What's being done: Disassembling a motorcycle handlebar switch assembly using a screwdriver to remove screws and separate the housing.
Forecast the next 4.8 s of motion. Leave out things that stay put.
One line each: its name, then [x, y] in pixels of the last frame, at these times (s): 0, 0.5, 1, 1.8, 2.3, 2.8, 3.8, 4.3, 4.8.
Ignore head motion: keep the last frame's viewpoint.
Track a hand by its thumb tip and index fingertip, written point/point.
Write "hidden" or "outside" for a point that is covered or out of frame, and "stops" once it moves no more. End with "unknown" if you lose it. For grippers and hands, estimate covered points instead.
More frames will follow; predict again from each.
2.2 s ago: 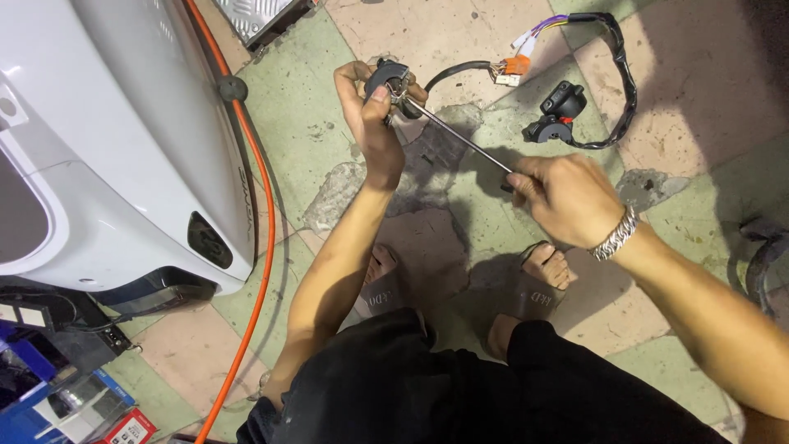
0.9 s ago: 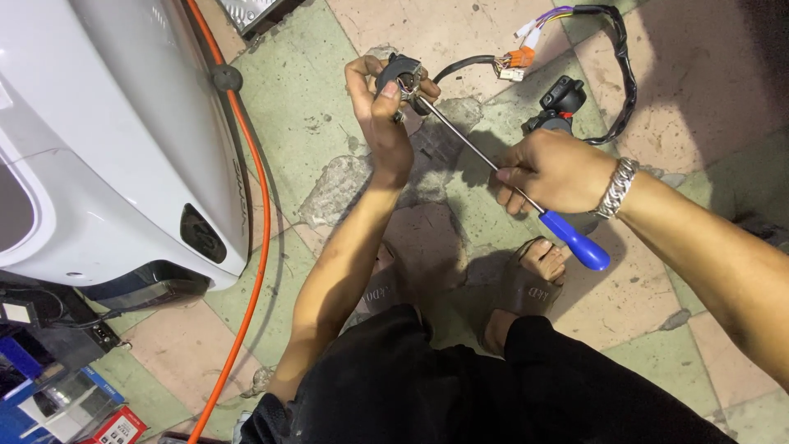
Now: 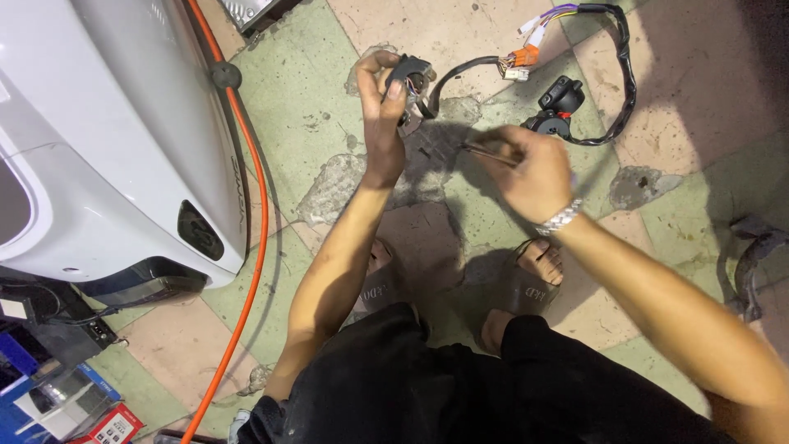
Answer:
black handlebar switch with cable and orange connector: [411, 81] [420, 88] [444, 38] [494, 63] [496, 86] [487, 112] [518, 153] [509, 161] [510, 155]
blue-handled screwdriver: [518, 162] [492, 123] [527, 123] [555, 104] [570, 141] [522, 180] [565, 203] [555, 205] [552, 202]
small curved metal clip: [412, 91] [431, 111] [469, 143] stops
left hand: [404, 92]/[394, 56] [416, 100]/[408, 62] [404, 24]/outside [467, 26]/[512, 1] [499, 77]/[514, 36] [470, 49]/[479, 56] [497, 160]/[502, 154] [488, 165]/[498, 166] [502, 182]/[500, 162]
right hand: [482, 145]/[485, 148] [449, 129]/[455, 120] [485, 124]/[482, 94] [508, 108]/[501, 118] [509, 123]/[504, 137] [471, 167]/[498, 151] [499, 203]/[535, 112] [492, 207]/[526, 120] [493, 202]/[530, 124]

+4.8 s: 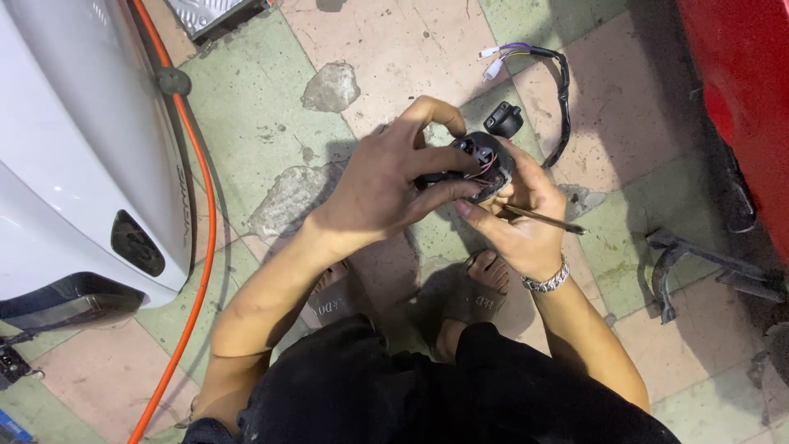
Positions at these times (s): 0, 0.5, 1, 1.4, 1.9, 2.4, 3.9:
black handlebar switch with cable and orange connector: [478, 166] [464, 164] [456, 160] [444, 169] [447, 172] [461, 159] [463, 137]
left hand: [473, 190]/[470, 172] [444, 169]/[452, 153] [432, 174]/[439, 153] [416, 179]/[421, 163] [418, 179]/[421, 172] [442, 171]/[443, 166] [430, 208]/[438, 201]
right hand: [462, 211]/[494, 139] [448, 216]/[481, 125] [436, 202]/[477, 119] [426, 200]/[468, 132] [428, 201]/[469, 140] [469, 189]/[464, 151] [503, 119]/[511, 121]

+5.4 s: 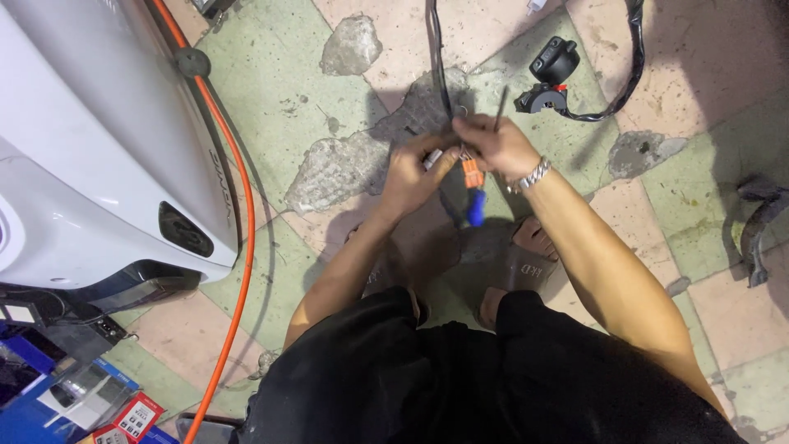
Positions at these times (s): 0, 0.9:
left hand: [457, 150]/[452, 152] [438, 146]/[438, 144]
right hand: [459, 121]/[458, 137] [452, 141]/[453, 149]

